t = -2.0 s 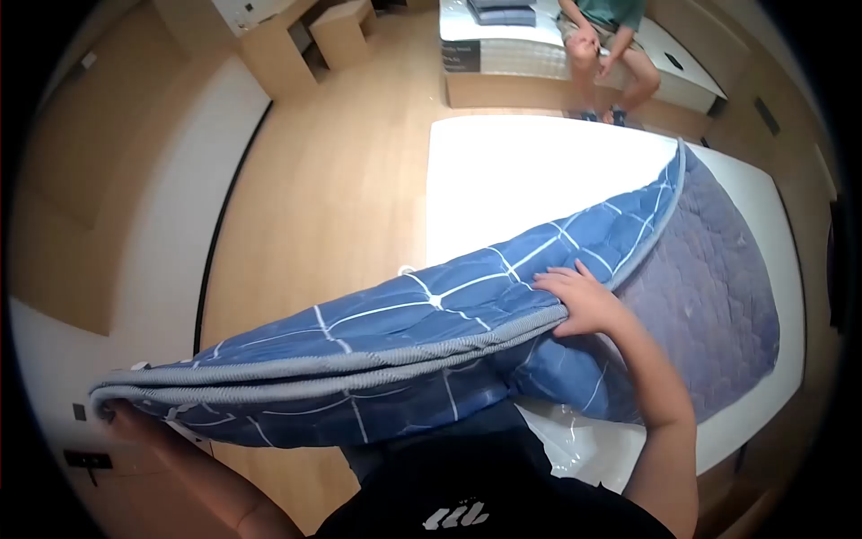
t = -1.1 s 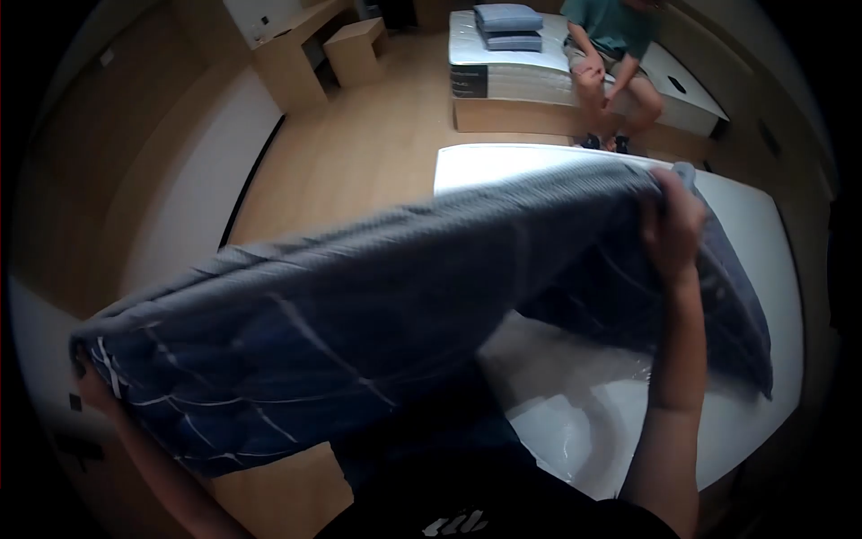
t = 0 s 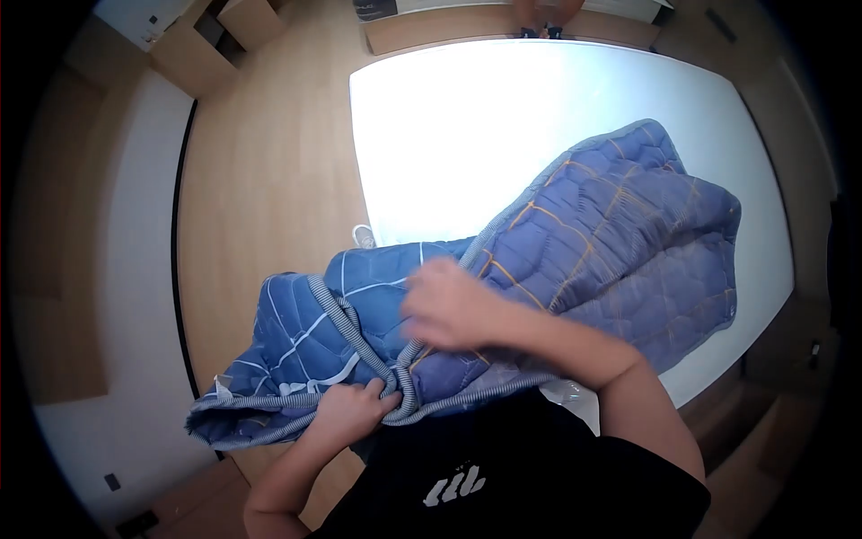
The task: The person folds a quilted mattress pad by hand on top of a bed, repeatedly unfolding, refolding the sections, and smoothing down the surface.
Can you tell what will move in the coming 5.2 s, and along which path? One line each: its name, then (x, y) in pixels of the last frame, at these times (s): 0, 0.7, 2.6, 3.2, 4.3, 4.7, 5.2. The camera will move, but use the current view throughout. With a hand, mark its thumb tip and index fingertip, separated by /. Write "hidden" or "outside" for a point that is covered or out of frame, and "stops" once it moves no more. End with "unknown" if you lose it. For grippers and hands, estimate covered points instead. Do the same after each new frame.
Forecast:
blue checked quilted mattress pad: (492, 276) (495, 303) (547, 280) (498, 261) (392, 265) (387, 260) (421, 299)
left hand: (379, 410)/(391, 399) (378, 405)/(395, 391) (414, 326)/(421, 306) (471, 365)/(460, 329) (368, 312)/(366, 301) (363, 317)/(358, 308) (312, 377)/(302, 366)
right hand: (417, 332)/(412, 313) (644, 252)/(641, 241) unknown

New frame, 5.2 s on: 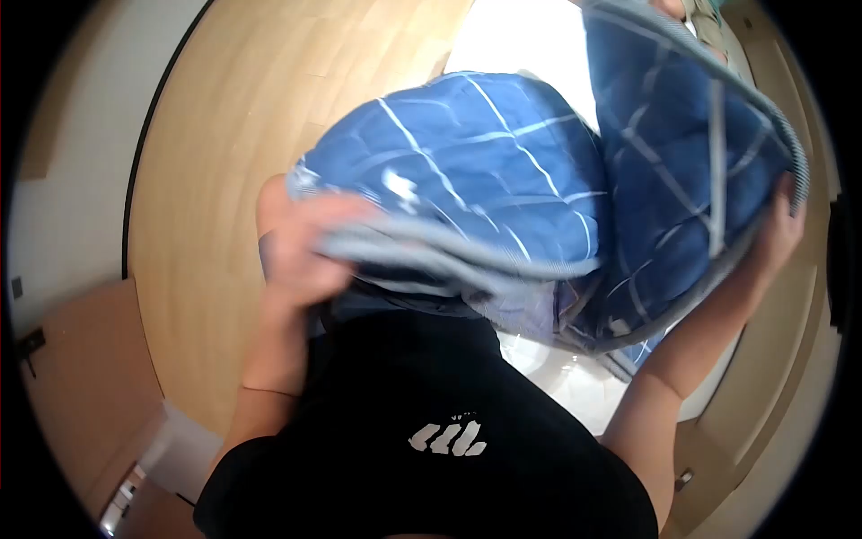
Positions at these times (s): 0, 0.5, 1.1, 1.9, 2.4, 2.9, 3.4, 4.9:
blue checked quilted mattress pad: (552, 202) (665, 177) (759, 264) (712, 206) (634, 220) (651, 249) (658, 254) (542, 274)
left hand: (339, 222)/(342, 202) (102, 91)/(96, 90) unknown
right hand: (780, 169)/(783, 164) (823, 280)/(817, 264) unknown

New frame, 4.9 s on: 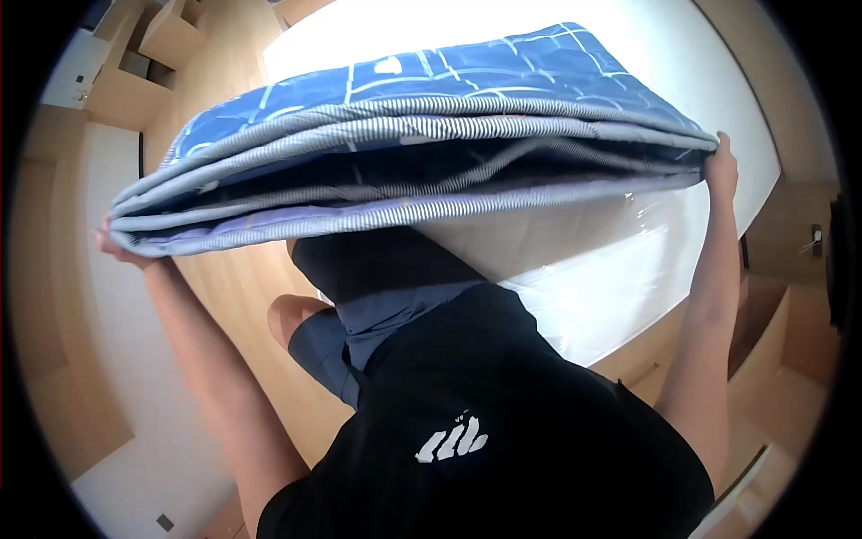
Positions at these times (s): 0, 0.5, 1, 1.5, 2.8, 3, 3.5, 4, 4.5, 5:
blue checked quilted mattress pad: (424, 115) (409, 88) hidden (362, 117) (367, 136) (448, 92) (432, 110) (400, 111) (369, 100) (373, 104)
left hand: (80, 225)/(103, 189) (84, 272)/(112, 245) unknown
right hand: (731, 138)/(734, 118) (721, 97)/(717, 88) unknown

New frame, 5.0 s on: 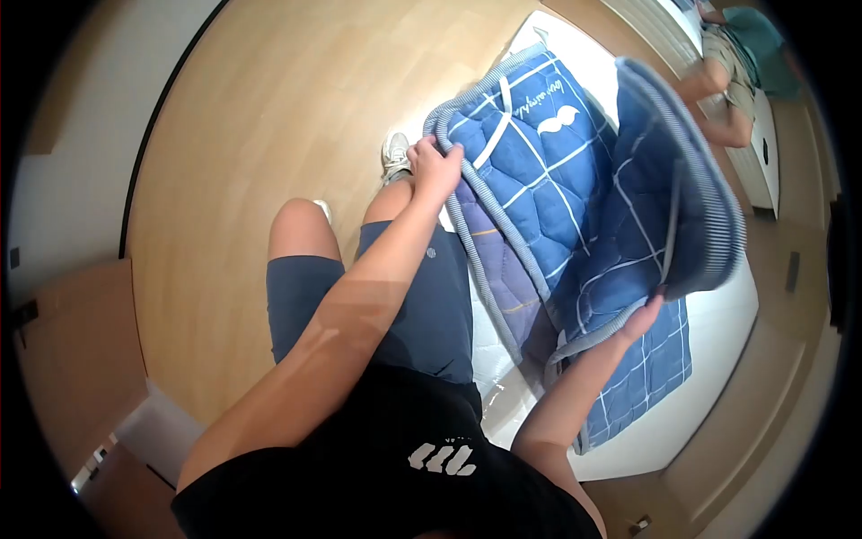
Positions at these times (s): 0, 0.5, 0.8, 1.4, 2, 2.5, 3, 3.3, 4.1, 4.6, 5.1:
blue checked quilted mattress pad: (586, 243) (612, 249) (633, 259) (631, 269) (604, 269) (583, 258) (599, 269) (584, 262) (599, 309) (566, 236) (587, 258)
left hand: (461, 154)/(430, 138) (580, 274)/(583, 258) (607, 295)/(613, 285) (596, 297)/(599, 289) (452, 160)/(451, 159) (287, 187)/(288, 179) (467, 137)/(436, 117) (477, 149)/(475, 134) (504, 337)/(515, 332) (420, 142)/(427, 136) (558, 223)/(569, 201)
right hand: (656, 281)/(645, 258) (627, 270)/(611, 255) (621, 284)/(614, 269) (611, 289)/(602, 267) (622, 279)/(611, 271) (649, 293)/(637, 279) (690, 375)/(683, 360) (640, 389)/(636, 388) (636, 134)/(628, 109) (603, 126)/(621, 117) (603, 317)/(634, 300)

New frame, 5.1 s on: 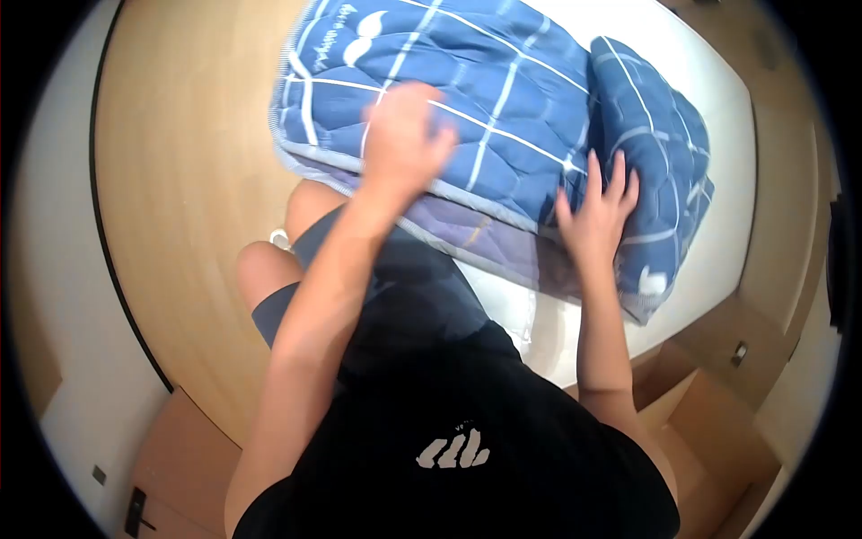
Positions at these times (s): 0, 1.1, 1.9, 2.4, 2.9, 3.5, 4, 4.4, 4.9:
blue checked quilted mattress pad: (512, 141) (586, 184) (653, 198) (639, 202) (600, 184) (622, 193) (540, 140) (529, 122) (512, 107)
left hand: (440, 133)/(433, 103) (541, 228)/(558, 215) (540, 224)/(560, 213) (550, 248)/(561, 233) (543, 230)/(579, 194) (370, 154)/(345, 141) (314, 128)/(292, 128) (323, 131)/(290, 124) (282, 121)/(302, 114)
right hand: (569, 196)/(595, 160) (688, 218)/(682, 213) (770, 253)/(770, 250) (782, 328)/(780, 338) (778, 291)/(779, 298) (791, 217)/(803, 217) (522, 83)/(528, 71) (474, 108)/(476, 87) (464, 107)/(468, 86)

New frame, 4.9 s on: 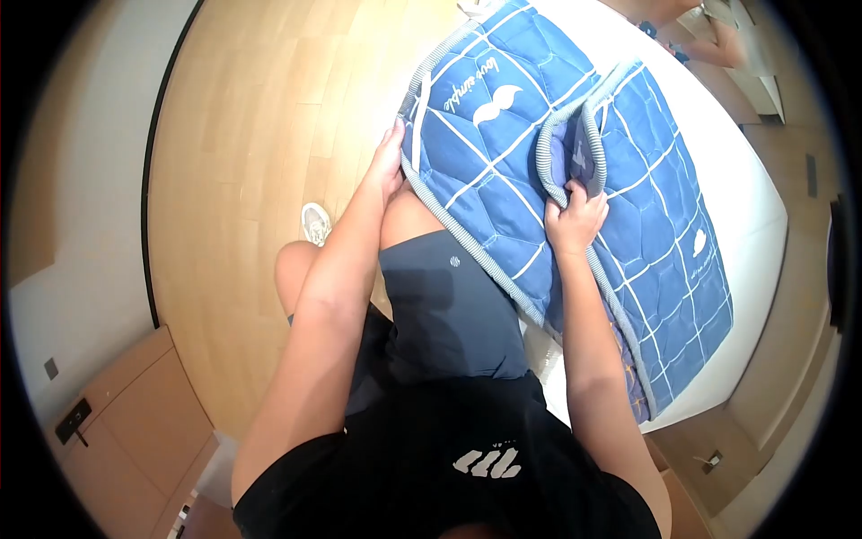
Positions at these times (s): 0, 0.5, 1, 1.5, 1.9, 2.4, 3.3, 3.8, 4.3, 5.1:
blue checked quilted mattress pad: (593, 216) (595, 219) (604, 280) (660, 321) (651, 314) (654, 327) (636, 298) (609, 270) (628, 215) (581, 243)
left hand: (398, 122)/(415, 125) (391, 124)/(399, 121) (331, 240)/(304, 216) (570, 271)/(614, 262) (530, 272)/(565, 251) (632, 317)/(651, 295) (501, 275)/(546, 224) (512, 200)/(540, 193) unknown
right hand: (557, 197)/(570, 183) (562, 195)/(572, 181) (665, 274)/(676, 253) (568, 328)/(574, 317) (654, 401)/(671, 405) (663, 415)/(665, 407) (680, 414)/(680, 399) (713, 423)/(712, 423) (690, 386)/(688, 386) (681, 385)/(684, 384)

